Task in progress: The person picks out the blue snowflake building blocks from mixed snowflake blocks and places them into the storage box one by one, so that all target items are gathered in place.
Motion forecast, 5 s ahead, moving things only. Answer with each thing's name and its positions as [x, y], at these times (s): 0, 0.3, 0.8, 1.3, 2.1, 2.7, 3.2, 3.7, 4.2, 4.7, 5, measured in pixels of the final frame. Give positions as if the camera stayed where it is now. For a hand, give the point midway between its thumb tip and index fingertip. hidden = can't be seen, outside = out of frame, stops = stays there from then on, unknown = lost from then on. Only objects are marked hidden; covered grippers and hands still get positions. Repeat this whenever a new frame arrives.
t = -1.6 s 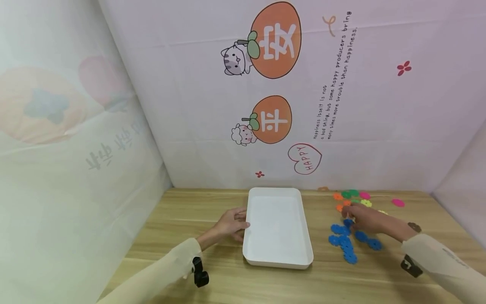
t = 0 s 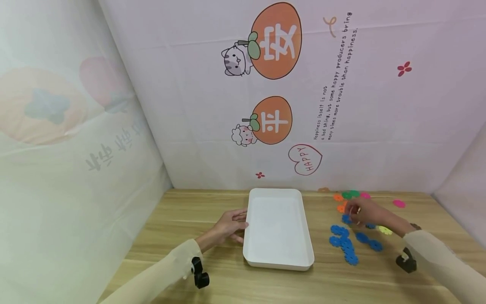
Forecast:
blue snowflake block: [346, 219] [343, 214] [334, 205] [309, 200] [276, 191] [265, 200] [257, 203] stops
blue snowflake block: [352, 259] [352, 259] [352, 259] [352, 259] [352, 259] [352, 259] [352, 259] [352, 259] [352, 259] [350, 259] [339, 240]
right hand: [353, 217] [351, 214] [340, 205] [317, 197] [284, 190] [271, 198] [263, 197] [265, 202] [306, 204] [350, 239] [344, 227]

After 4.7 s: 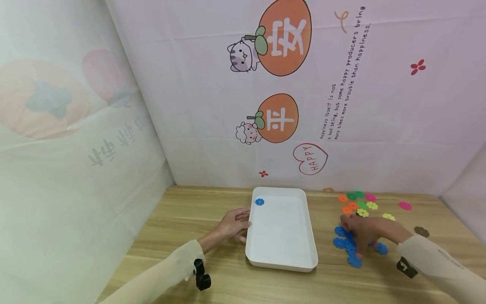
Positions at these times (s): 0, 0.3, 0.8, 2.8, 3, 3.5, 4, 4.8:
blue snowflake block: hidden hidden hidden hidden [361, 213] [339, 200] [311, 195] [277, 195]
blue snowflake block: [355, 262] [344, 242] [342, 232] stops
blue snowflake block: [340, 231] [337, 227] [332, 223] stops
blue snowflake block: [339, 242] [335, 236] stops
blue snowflake block: [346, 231] [345, 229] [345, 222] stops
right hand: [355, 242] [349, 228] [351, 225] unknown

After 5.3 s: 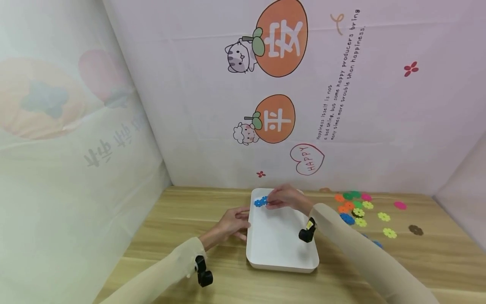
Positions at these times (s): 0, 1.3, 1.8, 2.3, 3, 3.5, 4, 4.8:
blue snowflake block: [265, 201] [257, 212] stops
right hand: [272, 199] [266, 211] [267, 207] [285, 197] [312, 192] [336, 199] [351, 213] [350, 217]

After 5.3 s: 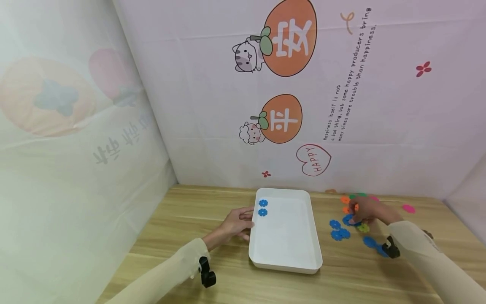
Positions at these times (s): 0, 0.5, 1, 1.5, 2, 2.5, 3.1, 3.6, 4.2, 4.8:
blue snowflake block: [352, 220] [353, 218] [350, 212] [341, 205] [330, 203] [311, 203] [286, 204] [273, 212] [265, 222] [265, 223]
right hand: [357, 219] [360, 215] [357, 210] [347, 205] [336, 202] [318, 201] [292, 202] [280, 210] [272, 222] [272, 221]

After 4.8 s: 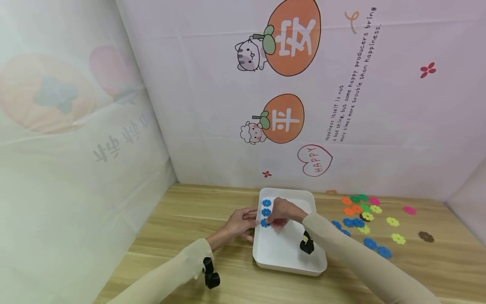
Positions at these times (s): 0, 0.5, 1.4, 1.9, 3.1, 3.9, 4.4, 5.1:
blue snowflake block: [345, 235] [345, 235] [345, 235] [345, 235] [344, 232] [340, 226] [333, 209] [318, 201]
right hand: [273, 221] [273, 217] [308, 206] [332, 209] [343, 226] [343, 222] [341, 209] [325, 199]

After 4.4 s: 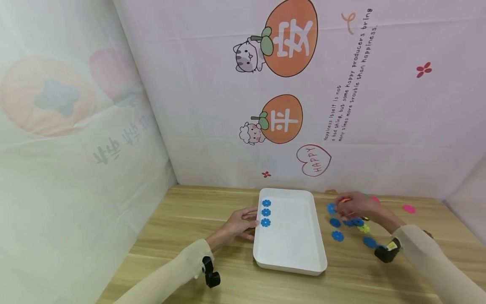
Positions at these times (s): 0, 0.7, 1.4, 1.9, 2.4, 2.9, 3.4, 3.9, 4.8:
blue snowflake block: [333, 209] [317, 200] [295, 208] [282, 211] [273, 221] [267, 232] stops
right hand: [340, 208] [324, 198] [301, 205] [289, 209] [279, 218] [273, 227] [274, 231] [273, 231] [284, 224]

